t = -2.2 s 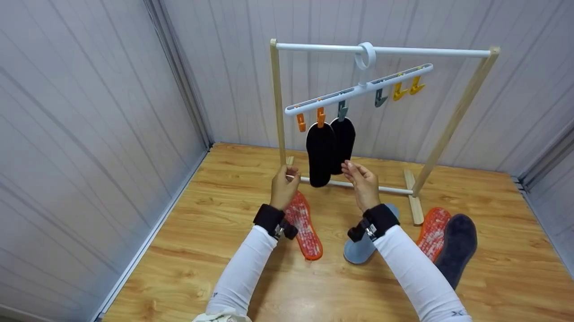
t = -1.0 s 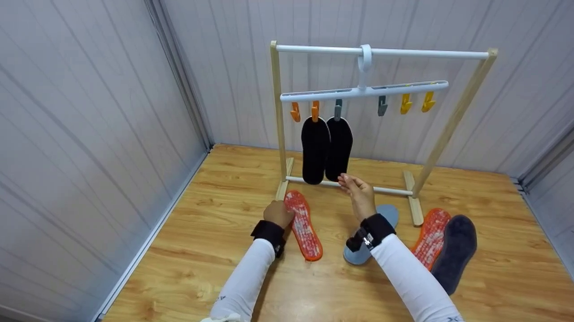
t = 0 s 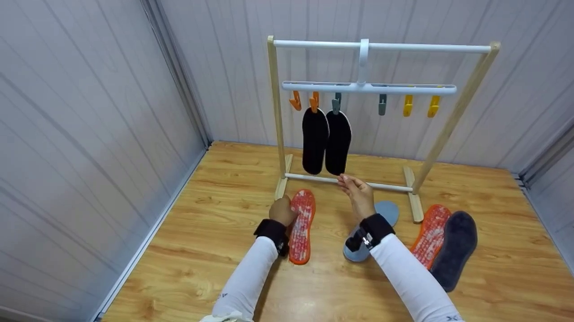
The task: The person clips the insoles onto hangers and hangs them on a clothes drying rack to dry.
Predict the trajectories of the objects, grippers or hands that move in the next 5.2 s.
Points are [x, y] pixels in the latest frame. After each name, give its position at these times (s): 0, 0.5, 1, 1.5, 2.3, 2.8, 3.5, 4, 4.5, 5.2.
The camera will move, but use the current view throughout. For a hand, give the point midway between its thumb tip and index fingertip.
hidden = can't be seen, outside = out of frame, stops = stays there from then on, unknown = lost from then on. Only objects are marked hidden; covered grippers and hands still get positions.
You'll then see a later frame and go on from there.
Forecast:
orange patterned insole: [301, 226] [301, 228] [302, 227] [303, 228] [303, 228] [303, 229] [304, 229] [306, 226] [306, 215] [317, 206]
left hand: [291, 207] [292, 208] [292, 207] [292, 208] [290, 208] [289, 207] [290, 206] [293, 202] [294, 192] [309, 185]
right hand: [340, 174] [339, 175] [339, 177] [340, 176] [341, 178] [342, 178] [343, 177] [346, 174] [351, 160] [369, 137]

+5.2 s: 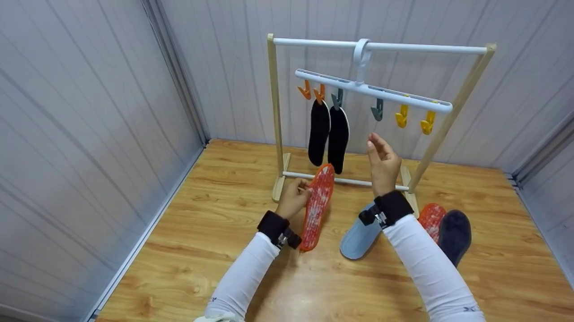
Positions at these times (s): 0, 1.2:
orange patterned insole: [317, 207] [332, 196]
left hand: [309, 186] [323, 176]
right hand: [369, 137] [375, 106]

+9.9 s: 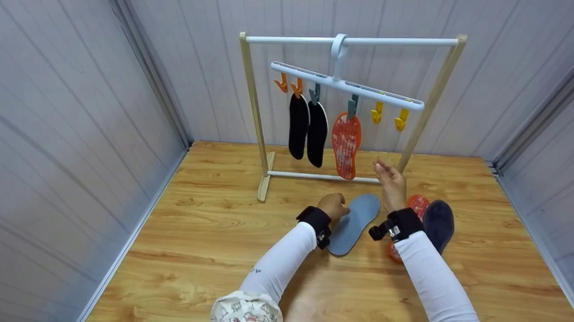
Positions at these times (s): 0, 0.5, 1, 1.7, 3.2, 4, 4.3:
light blue insole: [354, 224] [357, 224] [360, 222] [358, 224] [353, 203] [351, 198] [352, 194]
left hand: [344, 205] [347, 213] [350, 209] [346, 212] [343, 190] [341, 186] [340, 182]
right hand: [375, 160] [372, 168] [373, 172] [376, 171] [379, 124] [376, 103] [374, 104]

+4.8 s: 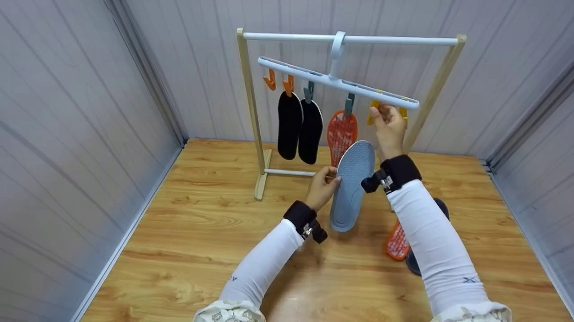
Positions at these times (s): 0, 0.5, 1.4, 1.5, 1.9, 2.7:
light blue insole: [352, 186] [352, 179] [350, 174] [351, 172] [351, 172] [354, 169]
left hand: [337, 174] [337, 168] [335, 163] [336, 162] [336, 161] [339, 158]

